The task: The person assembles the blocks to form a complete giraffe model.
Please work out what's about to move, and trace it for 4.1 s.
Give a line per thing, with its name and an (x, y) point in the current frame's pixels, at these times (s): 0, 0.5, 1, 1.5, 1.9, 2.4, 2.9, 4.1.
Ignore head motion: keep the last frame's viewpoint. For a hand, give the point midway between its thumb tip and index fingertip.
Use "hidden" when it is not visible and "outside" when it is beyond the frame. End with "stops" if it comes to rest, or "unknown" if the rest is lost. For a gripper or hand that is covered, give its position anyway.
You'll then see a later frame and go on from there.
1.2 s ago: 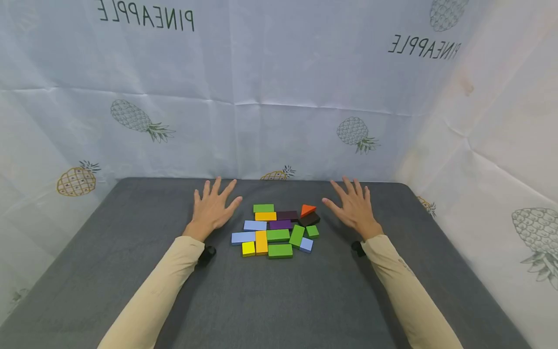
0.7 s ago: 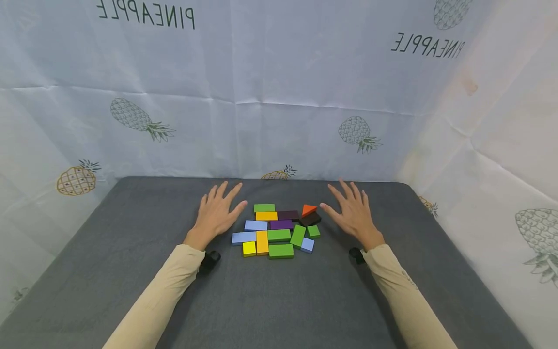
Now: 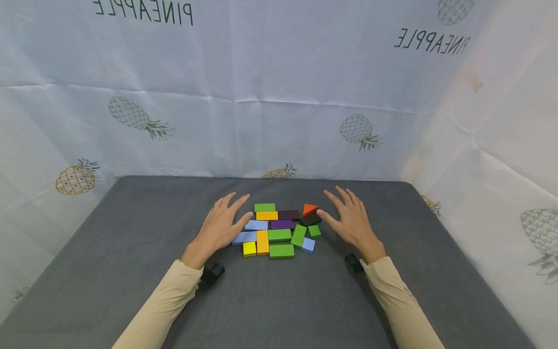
orange-yellow rectangular block: (262, 242) (262, 242) (262, 242) (262, 242) (262, 242) (263, 244) (262, 249) (261, 259)
green rectangular block: (282, 251) (282, 251) (282, 251) (282, 251) (282, 251) (281, 251) (282, 253) (288, 266)
left hand: (248, 207) (252, 215) (256, 224) (262, 239) (265, 247) (264, 252) (264, 260) (258, 266)
right hand: (323, 203) (317, 207) (309, 216) (299, 227) (294, 236) (283, 253) (282, 258) (288, 272)

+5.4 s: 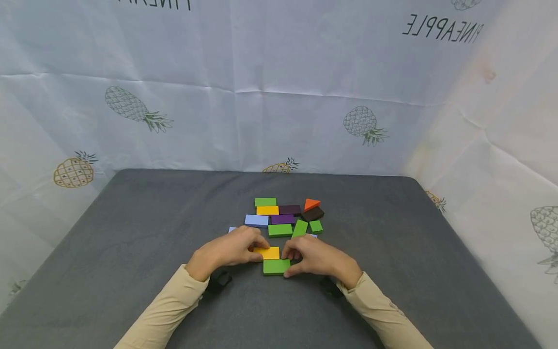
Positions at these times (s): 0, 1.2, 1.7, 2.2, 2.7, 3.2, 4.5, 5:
green rectangular block: (276, 267) (273, 266) (274, 267) (271, 274) stops
green rectangular block: (299, 231) (299, 231) (299, 231) (298, 234) (299, 233) (296, 239) (296, 266) (296, 273)
left hand: (265, 258) (270, 267) (272, 267) (268, 275) stops
right hand: (282, 273) (283, 270) (296, 250) (296, 243) (297, 241) (293, 246) (293, 276) (293, 282)

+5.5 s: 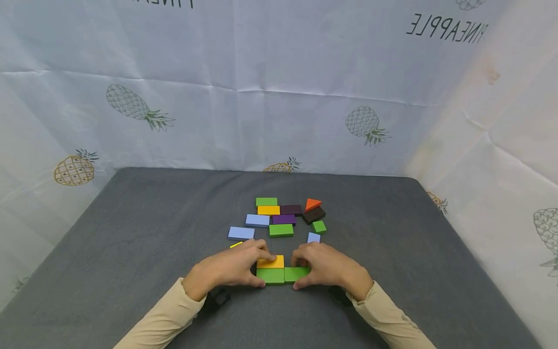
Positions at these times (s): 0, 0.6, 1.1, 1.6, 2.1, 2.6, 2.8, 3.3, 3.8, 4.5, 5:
green rectangular block: (281, 231) (281, 231) (281, 231) (281, 231) (281, 231) (281, 231) (280, 231) (280, 235) (287, 238) (298, 249) (297, 258)
right hand: (294, 284) (294, 285) (293, 286) (287, 265) (286, 251) (281, 242) (278, 241) (277, 239) (282, 242) (294, 254) (294, 262)

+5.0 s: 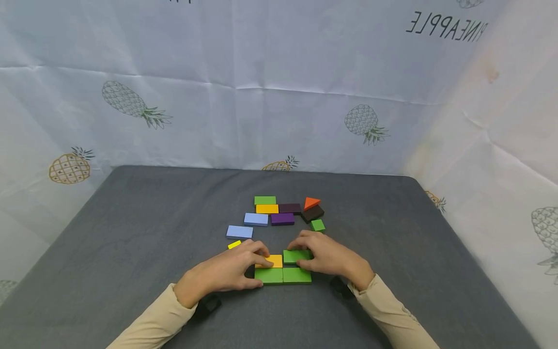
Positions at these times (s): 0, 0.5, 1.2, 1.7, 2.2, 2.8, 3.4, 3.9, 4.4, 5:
dark brown rectangular block: (312, 213) (312, 213) (312, 213) (312, 213) (312, 213) (310, 215) (311, 216) (310, 214) (311, 217) (314, 227)
right hand: (293, 260) (289, 271) (290, 265) (298, 247) (302, 233) (307, 222) (306, 219) (305, 217) (304, 219) (308, 230)

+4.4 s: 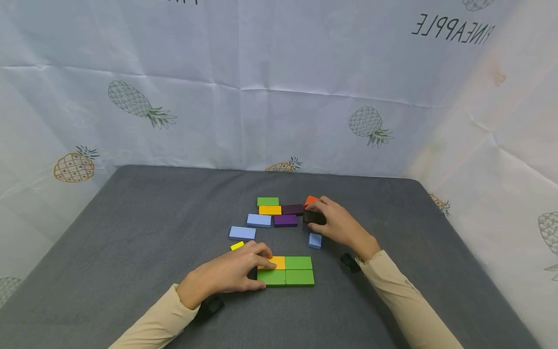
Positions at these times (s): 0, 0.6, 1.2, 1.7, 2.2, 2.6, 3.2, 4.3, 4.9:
dark brown rectangular block: (315, 218) (317, 229) (318, 241) (319, 255) (320, 269) (319, 281) (318, 293) (313, 304) (310, 301)
right hand: (308, 221) (312, 231) (312, 242) (312, 256) (313, 271) (312, 283) (310, 299) (309, 306) (307, 300)

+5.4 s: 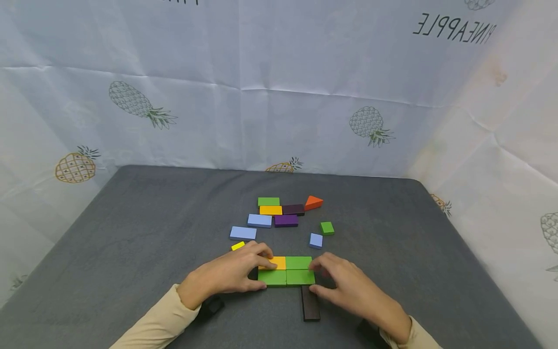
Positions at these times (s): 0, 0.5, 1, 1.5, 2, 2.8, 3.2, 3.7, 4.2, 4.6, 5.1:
purple rectangular block: (286, 221) (286, 221) (286, 221) (286, 221) (286, 221) (285, 223) (287, 227) (290, 227) (295, 232) (297, 237) (299, 245)
right hand: (309, 283) (307, 266) (297, 248) (287, 237) (283, 230) (281, 227) (281, 230) (285, 229) (291, 234) (293, 239) (293, 248)

